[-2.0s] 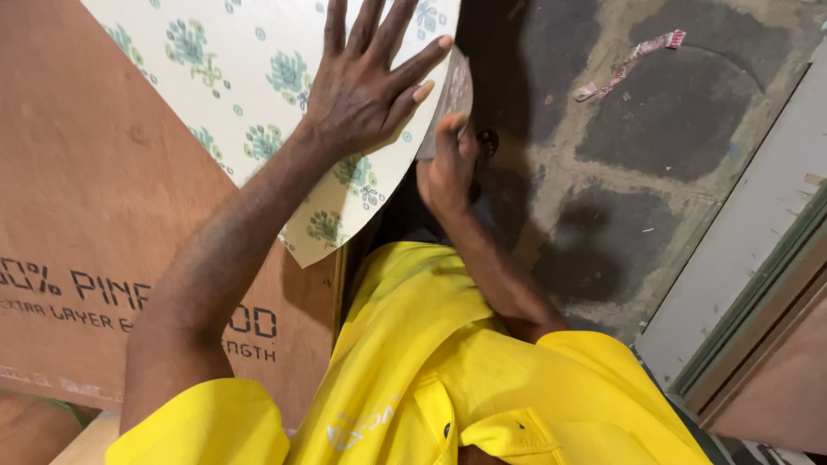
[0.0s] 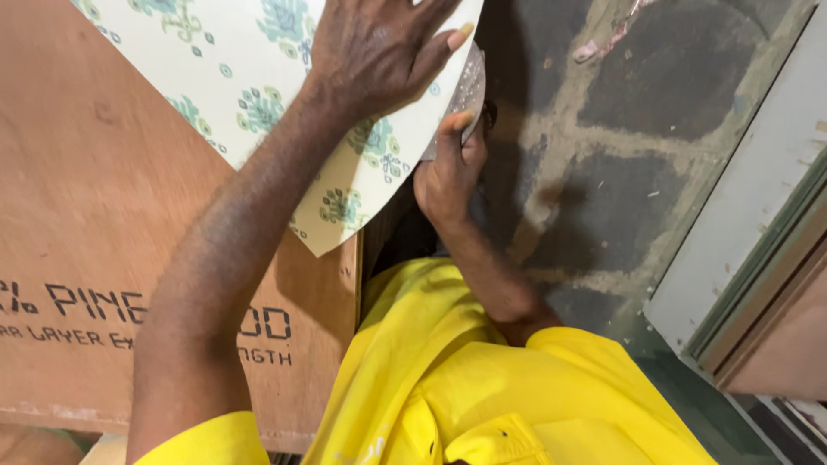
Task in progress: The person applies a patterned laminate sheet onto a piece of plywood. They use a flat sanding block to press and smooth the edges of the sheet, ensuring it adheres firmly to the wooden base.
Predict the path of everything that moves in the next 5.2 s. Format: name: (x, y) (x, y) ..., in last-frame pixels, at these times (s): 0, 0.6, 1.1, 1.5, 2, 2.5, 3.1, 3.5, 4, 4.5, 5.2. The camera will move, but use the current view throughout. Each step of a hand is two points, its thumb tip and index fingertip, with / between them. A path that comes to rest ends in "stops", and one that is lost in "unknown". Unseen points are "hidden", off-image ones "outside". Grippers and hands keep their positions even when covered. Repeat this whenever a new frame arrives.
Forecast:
curved floral laminate sheet: (271, 71) (274, 72) (276, 73) outside outside outside outside outside outside outside outside
flat sanding block: (463, 103) (465, 112) (470, 100) (524, 54) (485, 54) (459, 49) (497, 22) (571, 41) (504, 130) (499, 102) outside
right hand: (442, 139)/(437, 135) (451, 131)/(443, 116) (451, 126)/(476, 71) (526, 65)/(529, 33) (481, 49)/(472, 12) (457, 49)/(437, 21) (477, 37)/(472, 2) (602, 36)/outside (506, 170)/(492, 113) (502, 120)/(486, 100) outside

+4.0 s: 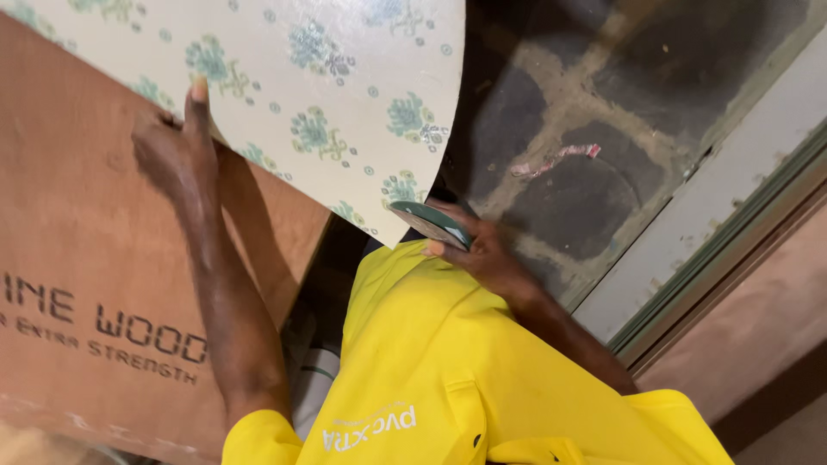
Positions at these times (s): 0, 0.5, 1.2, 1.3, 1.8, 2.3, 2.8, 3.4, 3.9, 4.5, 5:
curved floral laminate sheet: (291, 71) (234, 10) outside outside (249, 15) (253, 32) (246, 50) (232, 33) (238, 44) (311, 4) (233, 36)
flat sanding block: (432, 223) (431, 203) (498, 85) (503, 61) (463, 41) (470, 91) (469, 96) (467, 113) (464, 89) (442, 66) (456, 155)
left hand: (205, 99)/(182, 137) (426, 63)/(417, 23) (429, 83)/(411, 11) (427, 96)/(414, 36) (434, 74)/outside (432, 82)/(426, 17) (428, 84)/(420, 22) (415, 64)/outside (413, 63)/outside (407, 98)/(410, 9) (427, 75)/outside
right hand: (430, 253)/(425, 210) (431, 216)/(422, 200) (479, 108)/(529, 74) (482, 89)/(527, 53) (450, 63)/(478, 25) (460, 106)/(477, 72) (457, 107)/(469, 85) (454, 126)/(459, 131) (448, 126)/(449, 128) (429, 95)/(444, 53) (440, 139)/(462, 107)

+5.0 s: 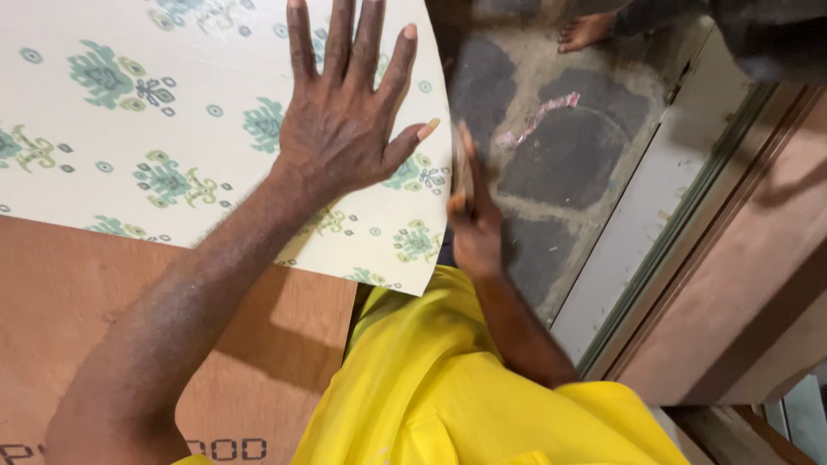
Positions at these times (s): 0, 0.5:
curved floral laminate sheet: (213, 116) (219, 143)
flat sanding block: (463, 171) (455, 147)
left hand: (433, 119)/(410, 22) (412, 128)/(407, 68)

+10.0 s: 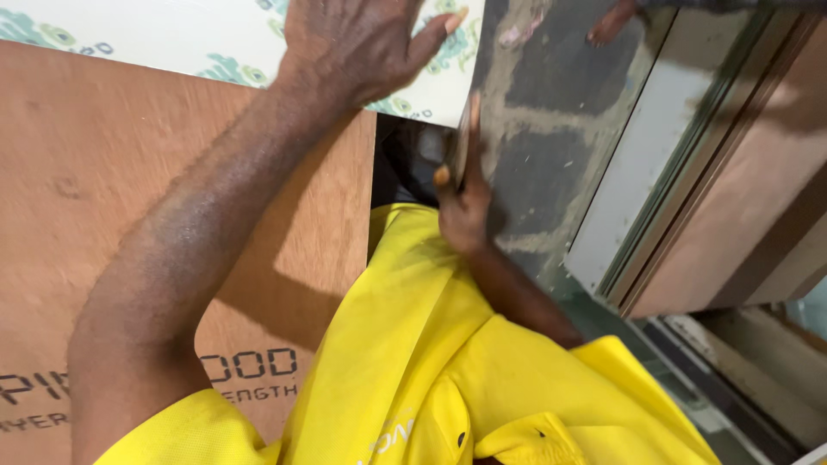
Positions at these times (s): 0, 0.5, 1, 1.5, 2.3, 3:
curved floral laminate sheet: hidden (243, 39) outside outside outside outside
flat sanding block: (461, 145) (472, 122) (452, 90) (471, 88) outside outside
right hand: (447, 127)/(464, 100) (445, 157)/(480, 108) (428, 122)/(470, 56) (445, 88)/(489, 15) (480, 22)/outside outside

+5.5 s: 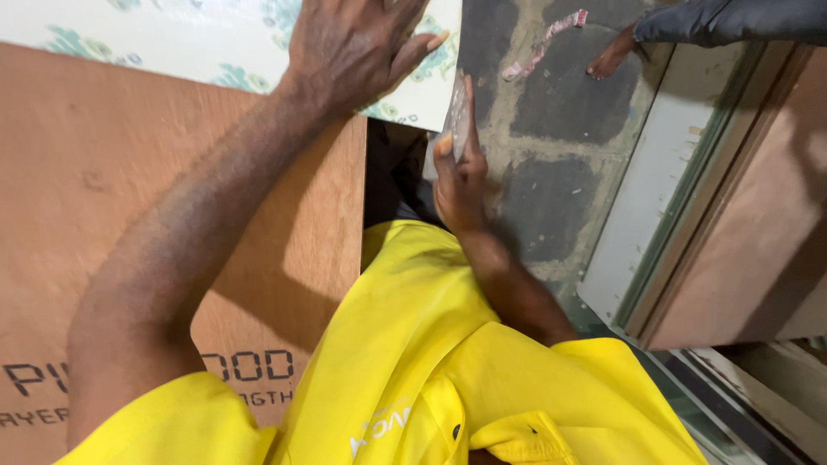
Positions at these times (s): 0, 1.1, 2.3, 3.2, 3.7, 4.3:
curved floral laminate sheet: (226, 41) (225, 5) outside outside outside outside
flat sanding block: (454, 127) (441, 108) (445, 77) (454, 24) outside outside
left hand: (423, 42)/outside (452, 27)/outside outside (432, 28)/outside (426, 45)/outside (429, 70)/outside
right hand: (441, 149)/(462, 92) (445, 135)/(429, 108) (451, 95)/(439, 60) (453, 47)/outside (454, 6)/outside outside

